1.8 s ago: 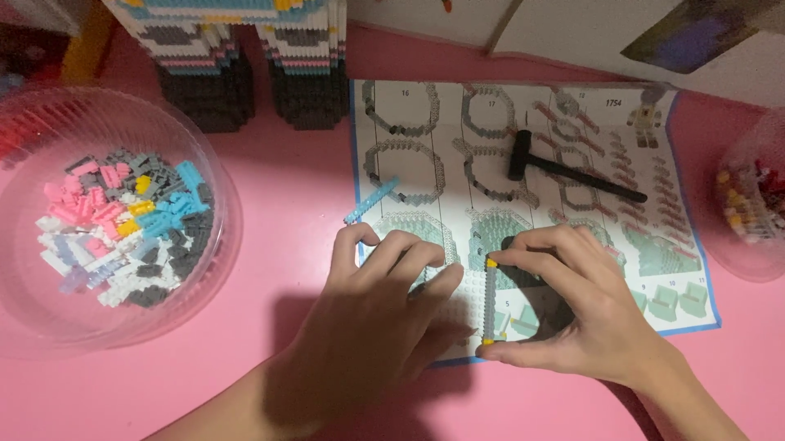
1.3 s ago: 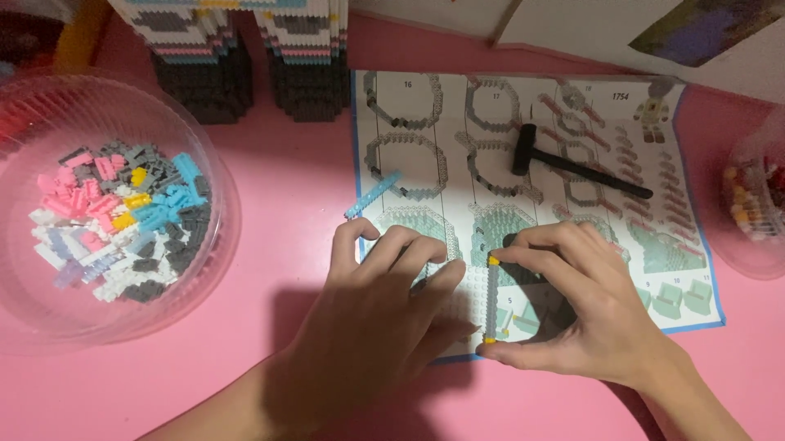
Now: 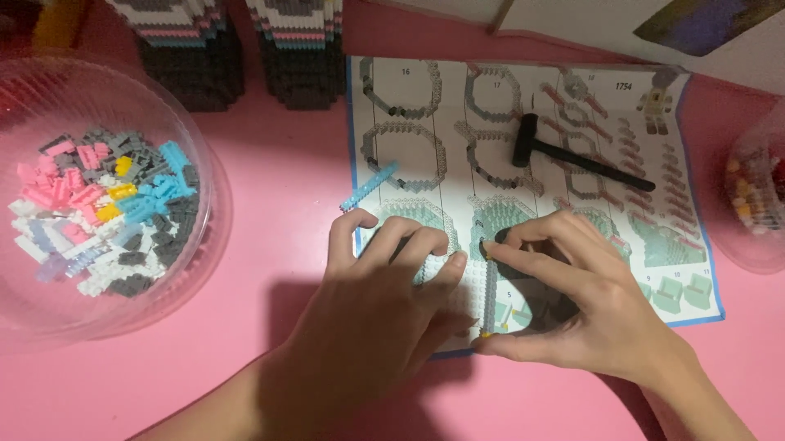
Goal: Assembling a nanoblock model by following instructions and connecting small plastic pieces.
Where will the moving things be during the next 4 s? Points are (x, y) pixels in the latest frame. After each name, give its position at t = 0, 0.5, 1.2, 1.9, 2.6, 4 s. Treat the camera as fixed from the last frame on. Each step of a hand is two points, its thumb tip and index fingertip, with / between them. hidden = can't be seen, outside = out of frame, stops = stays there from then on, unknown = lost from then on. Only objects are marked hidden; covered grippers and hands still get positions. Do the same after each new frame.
white studded square plate: (454, 294) (454, 294) (454, 294) (447, 279) (430, 231) (468, 292)
grey block strip with yellow ends: (489, 294) (490, 297) (486, 303) (486, 303) (486, 303) (510, 297)
left hand: (462, 313)/(460, 264) (461, 314)/(460, 264) (454, 328)/(449, 257) (469, 301)/(450, 243) (437, 231)/(441, 214) (481, 290)/(473, 277)
right hand: (476, 344)/(484, 249) (481, 356)/(484, 247) (506, 347)/(498, 236) (490, 315)/(485, 266) (490, 284)/(496, 237) (508, 295)/(516, 276)

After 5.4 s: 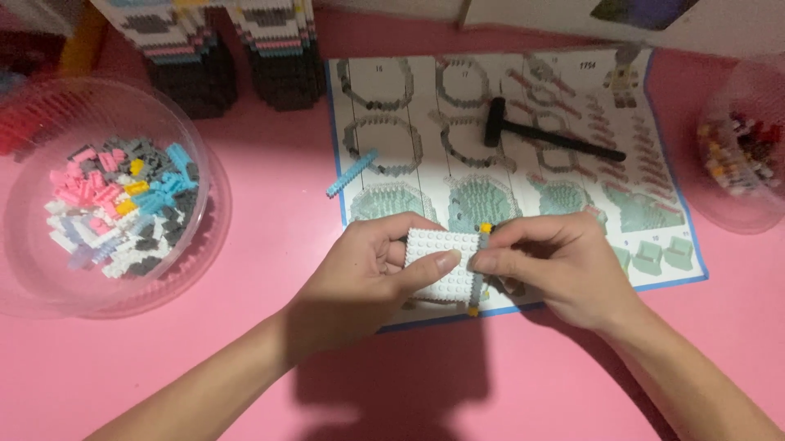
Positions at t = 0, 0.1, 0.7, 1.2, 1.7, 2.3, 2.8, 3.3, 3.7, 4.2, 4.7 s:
white studded square plate: (442, 266) (442, 266) (441, 265) (444, 261) (481, 226) (474, 222) (465, 232) (467, 235) (462, 240) stops
grey block strip with yellow ends: (478, 269) (480, 269) (480, 266) (482, 264) (519, 236) (511, 237) (504, 244) (505, 247) (502, 251) stops
left hand: (454, 258)/(452, 249) (454, 256)/(452, 243) (454, 255)/(453, 240) (453, 254)/(456, 250) (417, 220)/(419, 215) (409, 211)/(408, 224) (410, 210)/(406, 224) (411, 213)/(408, 226) (408, 213)/(409, 225) stops
right hand: (477, 259)/(479, 266) (476, 259)/(480, 268) (478, 256)/(478, 269) (479, 257)/(489, 267) (513, 223)/(526, 242) (504, 219)/(520, 232) (495, 230)/(513, 234) (497, 231)/(516, 234) (495, 234)/(509, 233) (497, 238)/(501, 234) (495, 239)/(504, 238)

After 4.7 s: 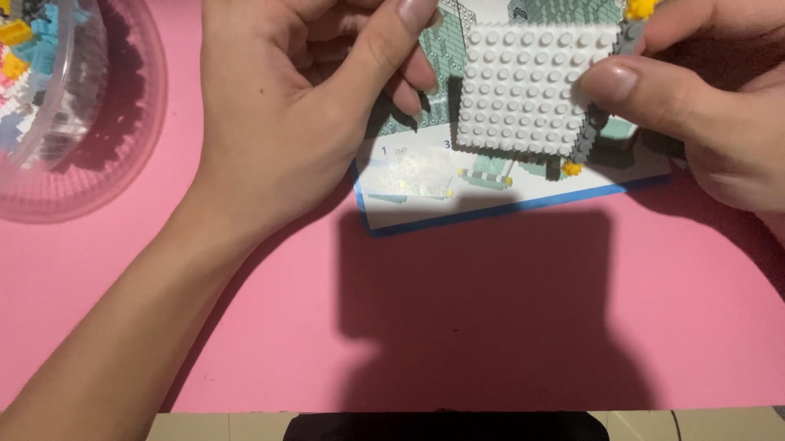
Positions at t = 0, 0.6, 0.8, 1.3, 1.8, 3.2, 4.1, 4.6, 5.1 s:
white studded square plate: (532, 91) (530, 88) (530, 90) (532, 93) (528, 94) (520, 94) (518, 66) stops
grey block strip with yellow ends: (605, 91) (603, 91) (602, 92) (604, 92) (603, 94) (594, 91) (588, 80) stops
left hand: outside/(442, 14) outside/(431, 26) outside/(430, 24) outside/(435, 22) outside/(435, 20) (565, 76)/(533, 86) (557, 20)/(543, 80) (558, 13)/(543, 77) (560, 21)/(544, 75)
right hand: (590, 70)/(608, 65) (593, 71)/(604, 62) (594, 67)/(601, 64) (594, 70)/(608, 63) (587, 72)/(608, 67) (587, 71)/(598, 94) (589, 63)/(592, 60) (603, 53)/(594, 58) (598, 58)/(596, 59)

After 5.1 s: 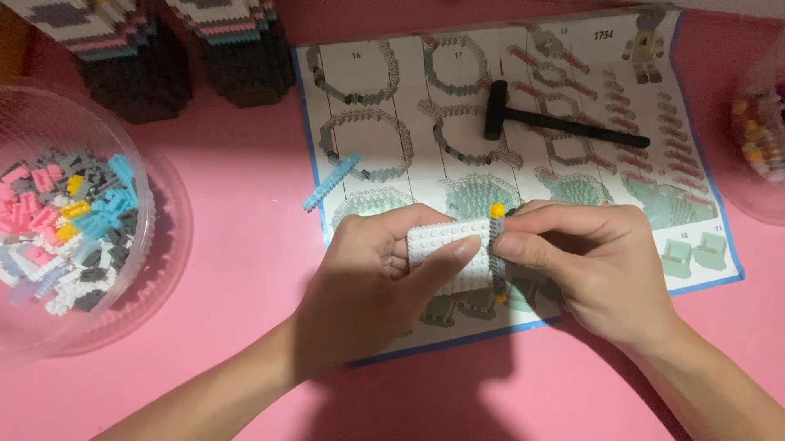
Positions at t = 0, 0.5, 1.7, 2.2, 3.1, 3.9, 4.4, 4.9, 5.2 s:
left hand: (470, 244)/(466, 261) (467, 252)/(461, 265) (467, 255)/(462, 268) (468, 252)/(458, 271) (468, 256)/(457, 274) (466, 259)/(454, 273) (465, 261)/(446, 280) (470, 242)/(456, 269) (471, 246)/(467, 257)
right hand: (501, 242)/(501, 240) (500, 242)/(501, 247) (500, 248)/(505, 256) (504, 248)/(508, 254) (501, 246)/(502, 256) (489, 248)/(495, 254) (484, 245)/(491, 253) (486, 233)/(488, 244) (488, 231)/(487, 240)

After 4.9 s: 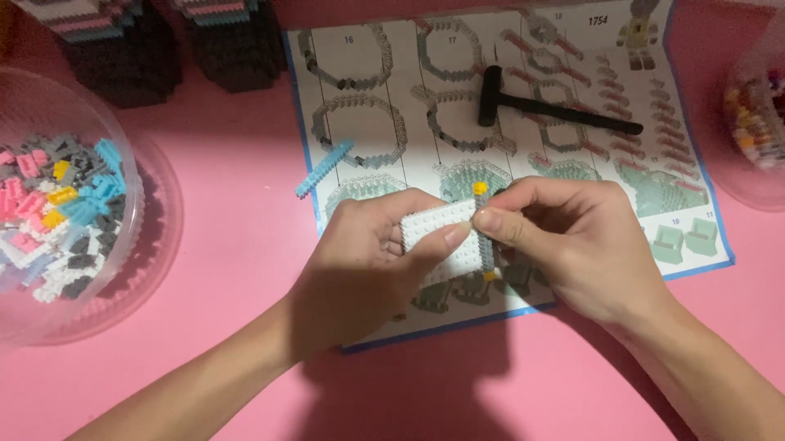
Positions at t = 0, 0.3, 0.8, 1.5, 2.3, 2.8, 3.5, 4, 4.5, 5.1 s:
white studded square plate: (440, 241) (442, 238) (442, 240) (443, 241) (438, 256) (418, 255) stops
grey block strip with yellow ends: (485, 233) (486, 229) (486, 233) (486, 234) (470, 245) (468, 238) (463, 238) (475, 247) (487, 249) (484, 255)
left hand: (464, 223)/(451, 252) (465, 228)/(462, 240) (468, 229)/(465, 244) (462, 237)/(453, 247) (471, 219)/(470, 222) (460, 205)/(459, 202) (459, 213)/(460, 217) (436, 299)/(422, 209) (434, 279)/(414, 221) (426, 283)/(416, 227)
right hand: (480, 216)/(482, 228) (482, 214)/(481, 224) (482, 220)/(483, 238) (481, 223)/(483, 236) (463, 234)/(464, 232) (485, 225)/(480, 232) (463, 248)/(471, 257) (525, 307)/(487, 220) (501, 265)/(486, 220) (499, 311)/(469, 210)

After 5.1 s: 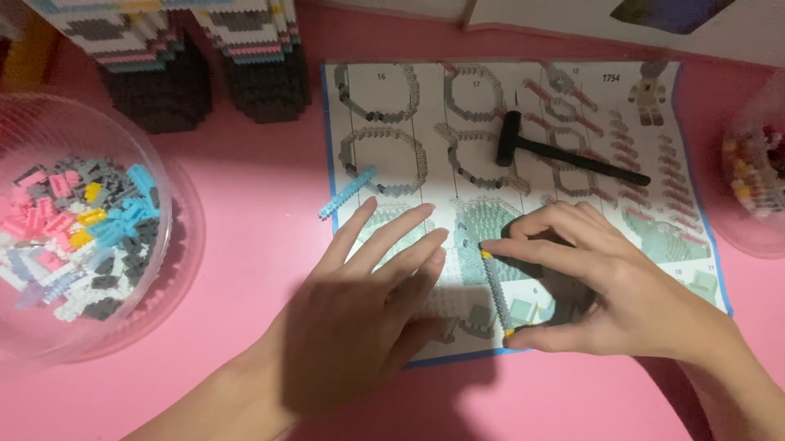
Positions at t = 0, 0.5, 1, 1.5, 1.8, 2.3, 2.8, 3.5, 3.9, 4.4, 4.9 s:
white studded square plate: (429, 292) (449, 305) (449, 316) stops
grey block strip with yellow ends: (497, 293) (492, 305) (490, 309) stops
left hand: (441, 320)/(435, 265) (454, 330)/(455, 280) (459, 348)/(452, 290) (456, 336)/(449, 290) (463, 347)/(451, 289) (466, 343)/(451, 286) (463, 344)/(450, 287) (460, 338)/(448, 287) (463, 342)/(455, 267) (467, 346)/(483, 311) (441, 353)/(493, 313)
right hand: (508, 348)/(485, 249) (494, 342)/(487, 251) (486, 356)/(485, 257) stops

